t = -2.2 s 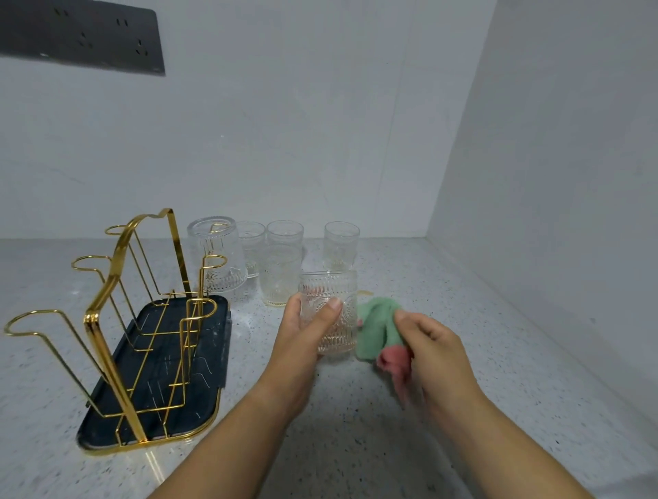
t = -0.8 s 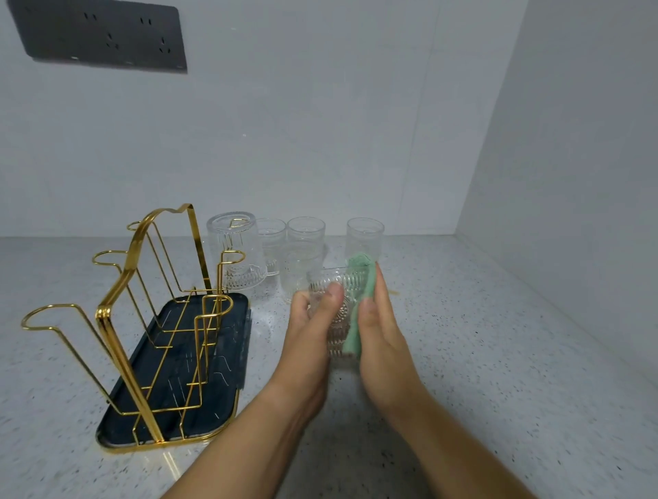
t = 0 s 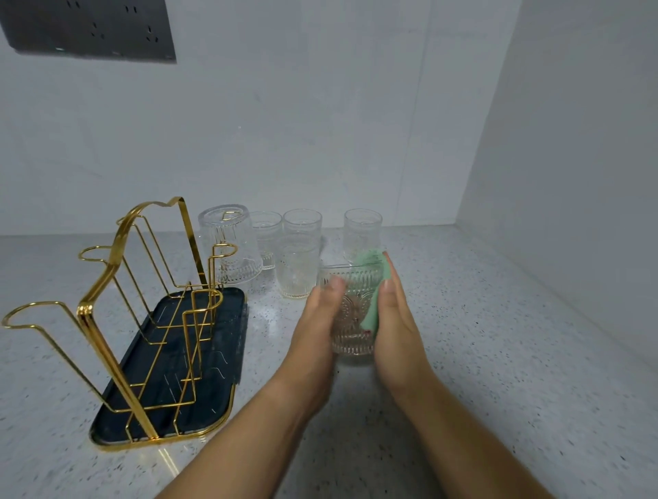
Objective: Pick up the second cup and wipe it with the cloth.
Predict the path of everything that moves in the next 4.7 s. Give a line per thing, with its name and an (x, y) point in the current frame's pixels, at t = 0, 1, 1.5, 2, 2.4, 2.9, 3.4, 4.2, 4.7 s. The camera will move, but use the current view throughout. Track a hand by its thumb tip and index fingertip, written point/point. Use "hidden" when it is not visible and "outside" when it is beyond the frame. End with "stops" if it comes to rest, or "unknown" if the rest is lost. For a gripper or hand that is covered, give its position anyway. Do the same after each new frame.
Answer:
clear embossed glass cup: (351, 309) (338, 296) (321, 289) (344, 303) (359, 314) (329, 291) (329, 290) (353, 302) (351, 304)
green and pink cloth: (372, 291) (350, 320) (338, 322) (363, 312) (383, 304) (347, 315) (348, 316) (391, 268) (376, 311)
left hand: (348, 272)/(361, 281) (318, 263)/(344, 274) (321, 261)/(321, 273) (346, 269)/(334, 277) (331, 268)/(369, 286) (308, 262)/(345, 273) (325, 260)/(344, 276) (368, 293)/(351, 290) (365, 289)/(370, 280)
right hand: (381, 280)/(372, 250) (350, 307)/(378, 260) (331, 314)/(354, 267) (367, 289)/(356, 267) (395, 278)/(358, 278) (345, 302)/(367, 260) (349, 308)/(362, 264) (403, 272)/(389, 240) (384, 273)/(361, 284)

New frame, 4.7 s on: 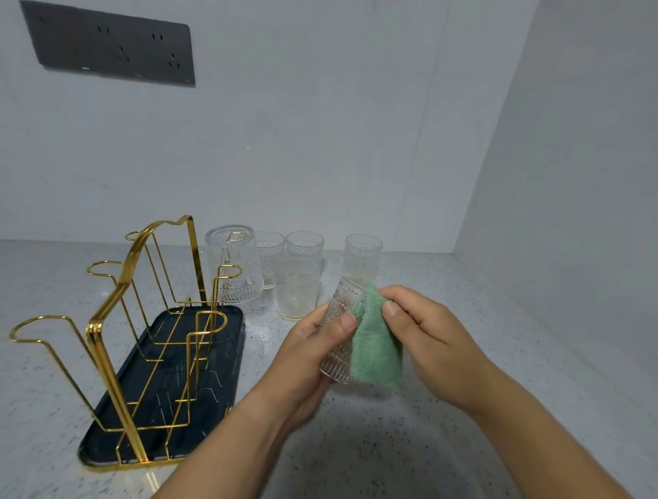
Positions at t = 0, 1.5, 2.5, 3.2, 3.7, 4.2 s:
clear embossed glass cup: (351, 331) (373, 362) (358, 339) stops
green and pink cloth: (375, 341) (397, 371) (362, 350) (361, 352) (361, 351) (378, 347)
left hand: (365, 318)/(370, 308) (390, 364)/(381, 334) (350, 314)/(381, 331) (339, 299)/(384, 330) (339, 299)/(371, 325) (365, 327)/(352, 310)
right hand: (385, 304)/(361, 312) (403, 439)/(428, 416) (344, 355)/(387, 380) (348, 357)/(380, 380) (345, 334)/(366, 388) (371, 284)/(361, 340)

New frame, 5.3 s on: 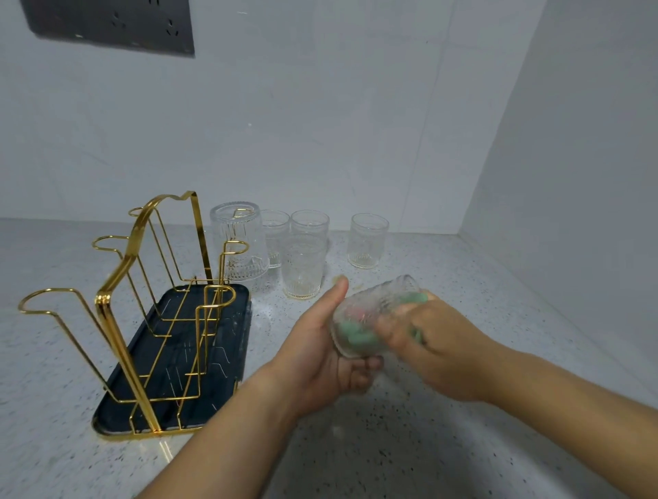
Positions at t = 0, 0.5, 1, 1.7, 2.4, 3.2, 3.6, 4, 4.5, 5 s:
clear embossed glass cup: (377, 317) (372, 333) (359, 313) (348, 295) (368, 305) (366, 303) (368, 306) (378, 311) (370, 308) (336, 298)
green and pink cloth: (376, 323) (374, 345) (377, 330) (378, 300) (383, 319) (386, 319) (395, 318) (406, 313) (401, 285) (356, 342)
left hand: (360, 281)/(398, 326) (362, 292)/(391, 329) (345, 282)/(376, 311) (347, 270)/(351, 281) (348, 267)/(380, 302) (345, 270)/(365, 296) (357, 269)/(377, 291) (403, 329)/(379, 287) (394, 327)/(388, 299) (360, 268)/(354, 285)
right hand: (374, 312)/(406, 354) (360, 367)/(376, 368) (397, 330)/(379, 338) (382, 273)/(387, 312) (399, 290)/(394, 332) (398, 295)/(389, 329) (407, 282)/(404, 325) (414, 271)/(394, 307) (429, 261)/(416, 293) (377, 330)/(367, 287)

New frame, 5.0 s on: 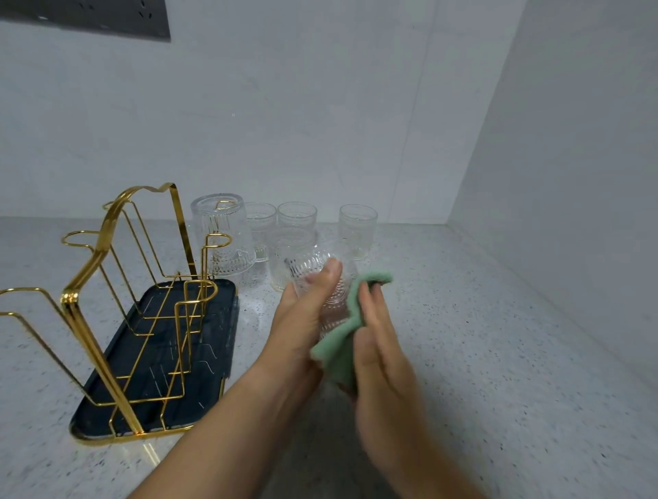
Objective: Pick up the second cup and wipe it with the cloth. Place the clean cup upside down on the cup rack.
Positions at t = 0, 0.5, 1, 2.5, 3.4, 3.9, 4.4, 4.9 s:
clear embossed glass cup: (324, 290) (320, 276) (332, 287) (348, 296) (320, 321) (322, 340) (341, 290) (284, 170)
green and pink cloth: (344, 334) (349, 323) (359, 328) (383, 313) (383, 355) (368, 359) (392, 354) (392, 354)
left hand: (347, 259)/(343, 277) (350, 284)/(328, 262) (350, 269)/(343, 262) (374, 283)/(352, 257) (362, 319)/(326, 283) (360, 344)/(325, 308) (368, 259)/(335, 258) (286, 126)/(238, 86)
right hand: (366, 321)/(355, 278) (362, 294)/(312, 287) (399, 292)/(339, 287) (391, 282)/(349, 277) (414, 330)/(387, 331) (368, 355)/(351, 349) (359, 322)/(364, 263) (296, 167)/(293, 142)

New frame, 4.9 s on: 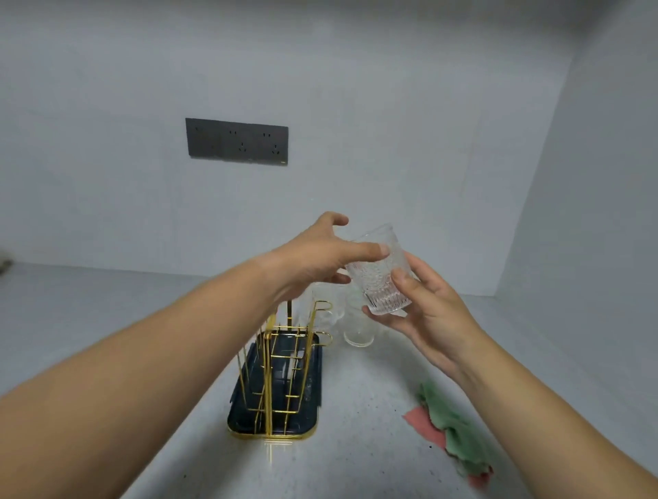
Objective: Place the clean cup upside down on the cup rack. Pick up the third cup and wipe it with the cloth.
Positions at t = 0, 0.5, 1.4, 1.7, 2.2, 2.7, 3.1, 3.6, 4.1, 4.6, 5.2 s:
clear embossed glass cup: (380, 271) (306, 219) (254, 254) (256, 272) (258, 286) (259, 296) stops
clear embossed glass cup: (358, 324) (358, 324) (358, 324) (358, 324) (358, 324) (358, 324) (358, 324) (358, 324) (360, 320) (363, 317) (381, 324)
left hand: (388, 254)/(354, 222) (305, 218)/(299, 212) (260, 253)/(252, 242) (258, 274)/(254, 263) (259, 293)/(259, 277) (255, 303)/(258, 285) (256, 276)/(257, 259) (337, 203)/(329, 201) (416, 282)/(382, 271) (388, 326)/(340, 311) (390, 327)/(368, 313)
right hand: (392, 274)/(384, 254) (312, 188)/(315, 200) (248, 226)/(260, 228) (249, 248)/(265, 246) (249, 268)/(268, 263) (253, 252)/(265, 270) (262, 241)/(276, 254) (370, 214)/(368, 234) (456, 269)/(443, 291) (408, 307)/(391, 316) (419, 310)/(397, 312)

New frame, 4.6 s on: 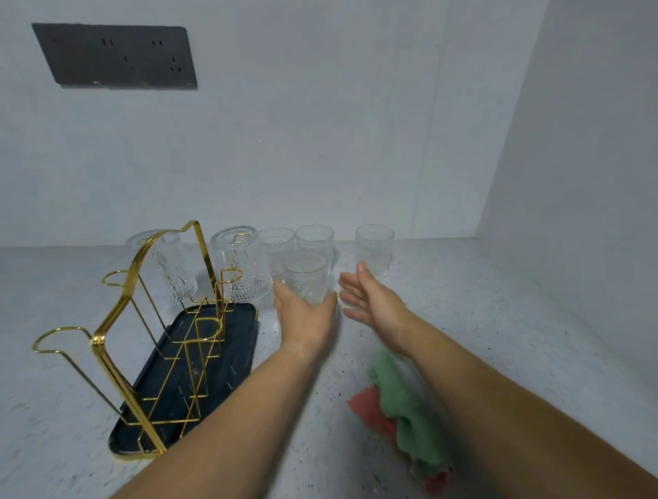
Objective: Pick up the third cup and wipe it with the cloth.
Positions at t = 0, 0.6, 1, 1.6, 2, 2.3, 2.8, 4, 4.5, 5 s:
green and pink cloth: (404, 417) (404, 417) (404, 417) (404, 413) (413, 404) (403, 338) (360, 308) (357, 289) (355, 347) (363, 359)
clear embossed glass cup: (306, 280) (328, 287) (347, 308) (328, 326) (340, 332) (340, 335) (327, 331) (334, 333) (330, 331) (335, 333)
left hand: (334, 290)/(278, 276) (337, 291)/(312, 275) (366, 314)/(338, 290) (344, 329)/(319, 300) (353, 337)/(334, 310) (347, 326)/(344, 317) (335, 310)/(337, 306) (330, 302)/(348, 303) (315, 294)/(341, 303) (333, 303)/(331, 315)
right hand: (359, 264)/(342, 276) (371, 267)/(348, 270) (406, 295)/(368, 287) (371, 415)/(402, 400) (399, 366)/(403, 372) (408, 309)/(381, 315) (355, 307)/(351, 272) (361, 293)/(354, 261) (343, 337)/(355, 294) (364, 338)/(336, 323)

